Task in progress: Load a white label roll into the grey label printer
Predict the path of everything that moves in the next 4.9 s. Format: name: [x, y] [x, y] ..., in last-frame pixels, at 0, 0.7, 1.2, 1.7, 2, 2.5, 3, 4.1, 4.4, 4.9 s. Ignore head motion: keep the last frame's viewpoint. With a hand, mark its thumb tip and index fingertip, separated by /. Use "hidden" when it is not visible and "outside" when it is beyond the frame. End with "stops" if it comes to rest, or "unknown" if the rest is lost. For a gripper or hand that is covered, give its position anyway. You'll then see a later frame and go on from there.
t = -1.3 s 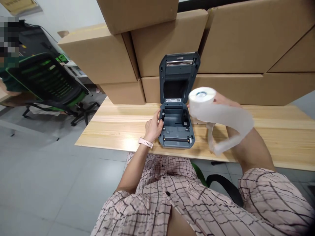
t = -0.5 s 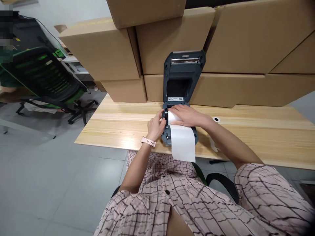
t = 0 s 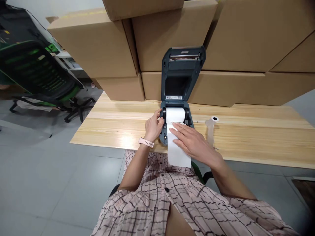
grey label printer with hinged lid: [177, 97] [177, 97] [177, 97] [177, 111] [177, 119] [177, 120] [177, 120] [177, 120] [178, 120] [181, 115]
left hand: [161, 118]/[162, 110] [162, 117]/[162, 108] [173, 135]/[159, 117] [174, 147]/[157, 125] [162, 137]/[151, 121] [168, 128]/[159, 116] [164, 149]/[162, 149] [170, 142]/[159, 125] [167, 141]/[158, 124] [154, 125]/[158, 111]
right hand: [173, 140]/[167, 130] [174, 142]/[167, 133] [198, 114]/[190, 108] unknown

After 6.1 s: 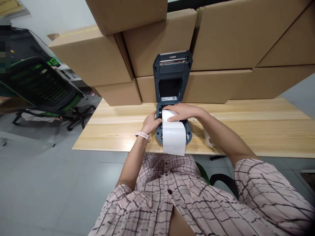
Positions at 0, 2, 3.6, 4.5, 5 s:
grey label printer with hinged lid: [171, 97] [171, 97] [171, 97] [171, 97] [174, 105]
large white label roll: [170, 116] [195, 108] stops
small white paper roll: hidden [183, 120] [173, 122] stops
right hand: [168, 120]/[163, 109] [184, 124]/[174, 118] [170, 145]/[168, 134] [172, 151]/[169, 138] [179, 150]/[177, 146]

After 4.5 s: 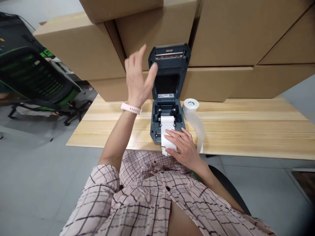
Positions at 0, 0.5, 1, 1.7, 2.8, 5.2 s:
grey label printer with hinged lid: [168, 94] [170, 103] [168, 116] [168, 117] [169, 113] [167, 95]
left hand: [155, 65]/[144, 48] [155, 82]/[159, 76] [158, 136]/[164, 125] [151, 146]/[157, 155] [147, 126]/[147, 121] [159, 116]/[154, 106]
right hand: [165, 150]/[164, 137] [173, 149]/[170, 145] [180, 129]/[186, 115] [175, 126]/[179, 114] [192, 130]/[193, 107] [165, 105]/[166, 106]

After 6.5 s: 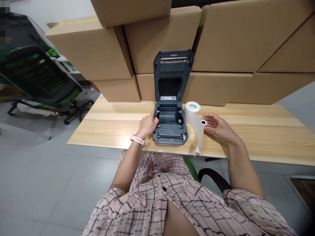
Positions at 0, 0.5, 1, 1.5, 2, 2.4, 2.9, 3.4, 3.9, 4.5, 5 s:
grey label printer with hinged lid: [170, 97] [170, 97] [170, 97] [170, 97] [170, 97] [170, 97] [170, 97] [170, 97] [171, 97] [171, 119] [170, 119]
large white label roll: [192, 111] [192, 111] [186, 107] [168, 116] stops
left hand: [155, 118]/[156, 110] [155, 118]/[157, 111] [155, 118]/[157, 112] [156, 118]/[157, 112] [156, 118]/[157, 109] [156, 118]/[157, 107] [156, 117]/[157, 107] [154, 100]/[150, 93] [149, 58]/[162, 64] [158, 131]/[164, 124] [158, 134]/[165, 125]
right hand: [202, 128]/[202, 117] [192, 118]/[185, 107] [187, 116]/[179, 103] [167, 125]/[167, 116] [167, 139]/[161, 131] [163, 142]/[161, 132] [163, 142]/[160, 133] [163, 150]/[161, 143] [166, 154]/[162, 148] [186, 156]/[187, 143] [178, 129]/[191, 114]

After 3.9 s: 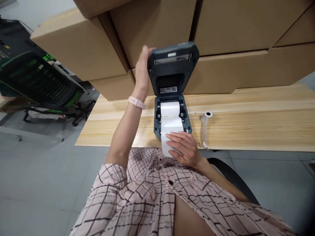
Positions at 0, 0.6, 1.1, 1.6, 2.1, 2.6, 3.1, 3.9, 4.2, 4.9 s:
grey label printer with hinged lid: [171, 90] [172, 114] [171, 114] [171, 113] [171, 113] [171, 113] [171, 114] [170, 89] stops
large white label roll: [170, 109] [170, 109] [170, 109] [170, 109] [170, 109] [170, 109] [170, 109] [170, 109] [170, 109] [174, 104]
left hand: [141, 48]/[157, 53] [159, 128]/[165, 120] [159, 131]/[166, 121] [157, 143]/[160, 147] [169, 149]/[162, 159] [167, 141]/[153, 124] [159, 139]/[153, 122] [159, 114]/[158, 106] stops
right hand: [170, 150]/[165, 145] [191, 152]/[191, 139] [181, 124]/[194, 106] [179, 124]/[192, 105] [181, 123]/[177, 113] [168, 135]/[169, 122] [188, 134]/[191, 114] [178, 35]/[186, 24] [176, 64]/[176, 48] [174, 114]/[163, 93]

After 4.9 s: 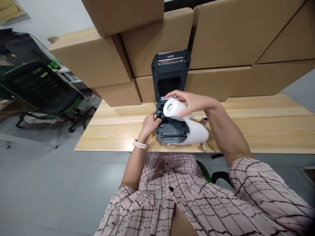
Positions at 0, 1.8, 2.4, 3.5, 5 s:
large white label roll: [175, 109] [190, 105] stops
small white paper roll: [205, 121] hidden [169, 121] stops

